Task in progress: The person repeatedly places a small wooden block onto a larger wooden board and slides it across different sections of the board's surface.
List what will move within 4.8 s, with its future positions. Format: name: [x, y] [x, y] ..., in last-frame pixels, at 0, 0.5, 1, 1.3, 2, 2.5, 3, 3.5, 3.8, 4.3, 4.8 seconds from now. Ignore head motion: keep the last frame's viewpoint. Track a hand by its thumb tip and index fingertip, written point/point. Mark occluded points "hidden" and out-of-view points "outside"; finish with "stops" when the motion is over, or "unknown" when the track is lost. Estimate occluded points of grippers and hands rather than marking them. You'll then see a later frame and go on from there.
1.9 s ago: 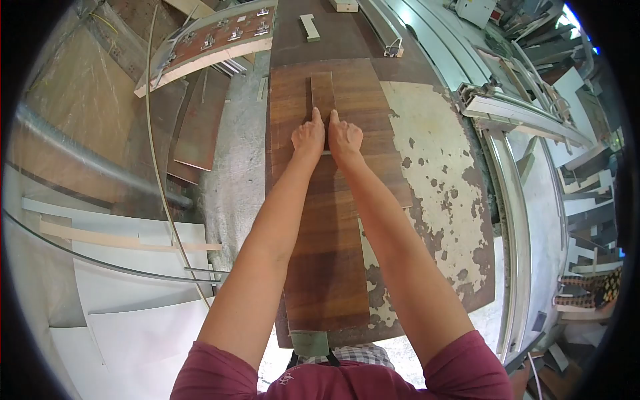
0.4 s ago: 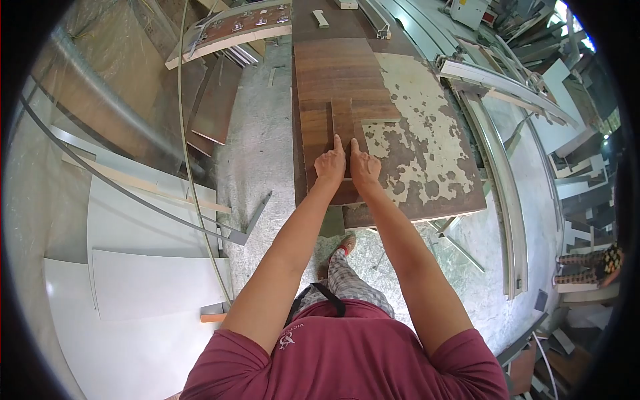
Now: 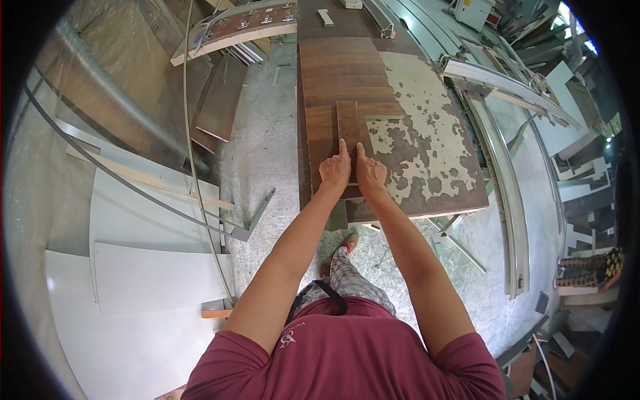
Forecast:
small brown wooden block: [349, 139] [350, 154] [344, 160] [340, 156] [336, 132] [335, 106] [333, 77] [331, 53] [330, 49] [331, 56] [336, 79]
left hand: [347, 155]/[340, 140] [348, 173]/[340, 157] [343, 181]/[335, 164] [340, 176]/[331, 159] [335, 150]/[328, 135] [333, 121]/[326, 109] [331, 89]/[325, 78] [329, 60]/[324, 54] [328, 56]/[323, 50] [328, 64]/[324, 58] [331, 91]/[326, 80]
right hand: [364, 163]/[363, 145] [367, 180]/[365, 162] unknown

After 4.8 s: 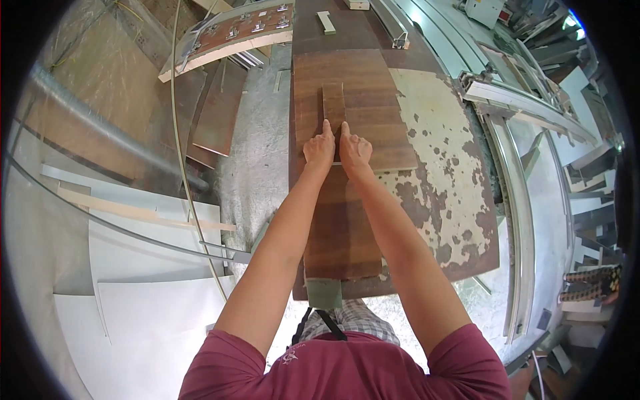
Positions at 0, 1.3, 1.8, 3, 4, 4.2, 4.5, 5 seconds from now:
small brown wooden block: [335, 120] [342, 211] [334, 241] [326, 200] [322, 161] [321, 152] [321, 138] [320, 121]
left hand: [328, 137]/[323, 120] [336, 233]/[328, 213] [330, 263]/[323, 244] [322, 223]/[313, 203] unknown
right hand: [348, 141]/[348, 125] [360, 239]/[359, 217] [353, 269]/[353, 247] [345, 228]/[342, 204] [340, 190]/[338, 166] [339, 181]/[338, 157] [338, 163]/[334, 142] [336, 144]/[333, 125]

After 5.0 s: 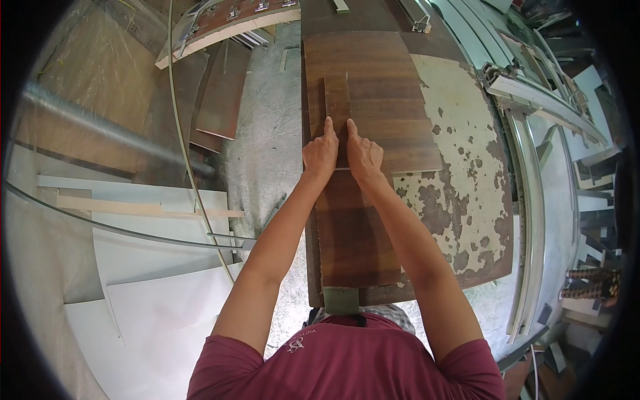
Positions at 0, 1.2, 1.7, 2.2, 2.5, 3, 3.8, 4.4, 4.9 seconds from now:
small brown wooden block: [339, 116] [335, 66] [334, 57] [337, 83] [343, 134] [349, 246] [326, 252] [323, 196] [323, 137]
left hand: [334, 136]/[325, 119] [330, 79]/[323, 67] [328, 67]/[323, 58] [330, 98]/[325, 84] [333, 157]/[327, 136] [341, 266]/[333, 245] [321, 274]/[312, 251] [317, 220]/[310, 195] [323, 158]/[313, 141]
right hand: [357, 143]/[354, 121] [348, 82]/[348, 70] [348, 70]/[347, 62] [353, 99]/[352, 85] [363, 159]/[360, 140] [367, 275]/[365, 253] [337, 275]/[343, 256] [343, 225]/[343, 201] [342, 165]/[340, 142]

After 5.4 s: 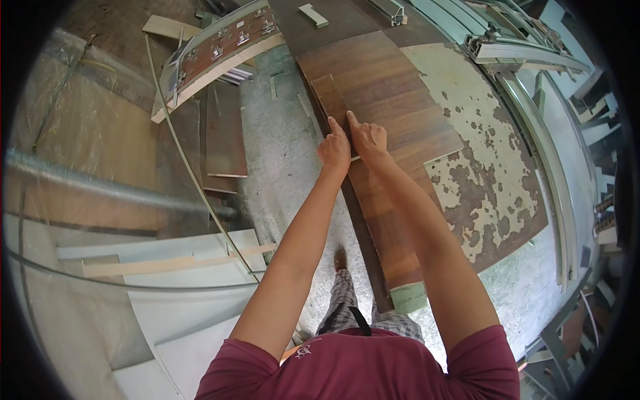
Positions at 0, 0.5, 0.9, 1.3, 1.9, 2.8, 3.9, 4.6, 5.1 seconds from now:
small brown wooden block: [336, 114] [322, 92] [314, 76] [312, 68] [319, 80] [371, 197] [406, 221] [397, 182] [384, 144]
left hand: [342, 132]/[328, 121] [328, 106]/[316, 96] [320, 89]/[310, 82] [313, 83]/[304, 73] [322, 92]/[311, 84] [376, 237]/[367, 210] [410, 246]/[400, 226] [402, 202]/[392, 186] [388, 161]/[376, 148]
right hand: [360, 131]/[351, 111] [344, 110]/[338, 88] [333, 92]/[329, 74] [329, 82]/[325, 65] [333, 90]/[339, 87] [391, 223]/[396, 208] [416, 243]/[423, 226] [411, 198]/[414, 182] [395, 158]/[398, 141]

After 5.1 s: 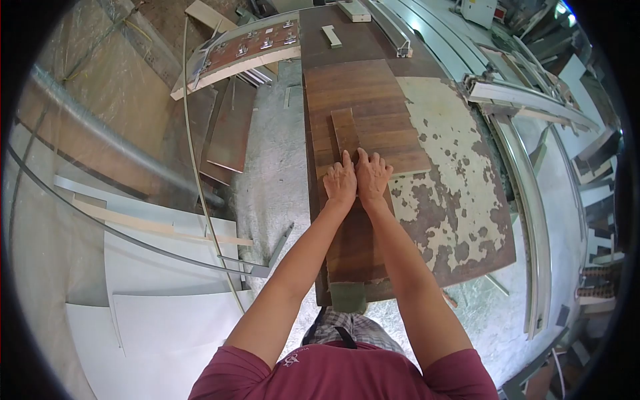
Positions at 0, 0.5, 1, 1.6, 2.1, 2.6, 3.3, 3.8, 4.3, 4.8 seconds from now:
small brown wooden block: [350, 149] [345, 121] [340, 102] [335, 87] [334, 83] [336, 87] [351, 132] [359, 174] [362, 196] [365, 194]
left hand: [351, 165]/[343, 152] [346, 137]/[339, 125] [343, 114]/[336, 105] [338, 98]/[332, 90] [337, 92]/[331, 86] [339, 95]/[333, 90] [354, 146]/[348, 135] [362, 192]/[355, 176] [363, 217]/[357, 200] [365, 214]/[359, 196]
right hand: [358, 164]/[363, 149] [354, 132]/[357, 120] [350, 111]/[350, 101] [346, 93]/[346, 86] [344, 88]/[344, 81] [349, 94]/[351, 91] [367, 143]/[370, 138] [374, 189]/[380, 180] [376, 214]/[379, 199] [376, 211]/[381, 197]

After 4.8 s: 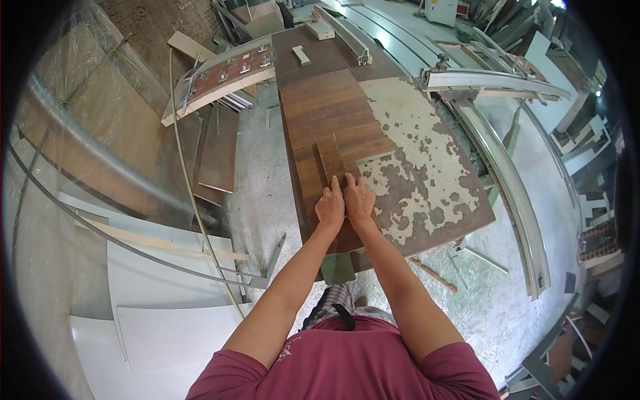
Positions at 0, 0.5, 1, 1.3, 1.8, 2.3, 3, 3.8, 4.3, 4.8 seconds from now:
small brown wooden block: [337, 174] [337, 153] [335, 142] [335, 142] [335, 136] [334, 128] [333, 115] [326, 97] [321, 85] [319, 80]
left hand: [340, 191]/[333, 177] [339, 169]/[334, 157] [338, 157]/[333, 145] [339, 157]/[333, 145] unknown
right hand: [349, 187]/[351, 174] [349, 166]/[351, 155] [348, 153]/[348, 143] [345, 154]/[349, 144] [344, 147]/[349, 138] [343, 138]/[347, 129] [343, 124]/[344, 119] [337, 106]/[337, 99] [331, 92]/[331, 87] [330, 86]/[330, 82]

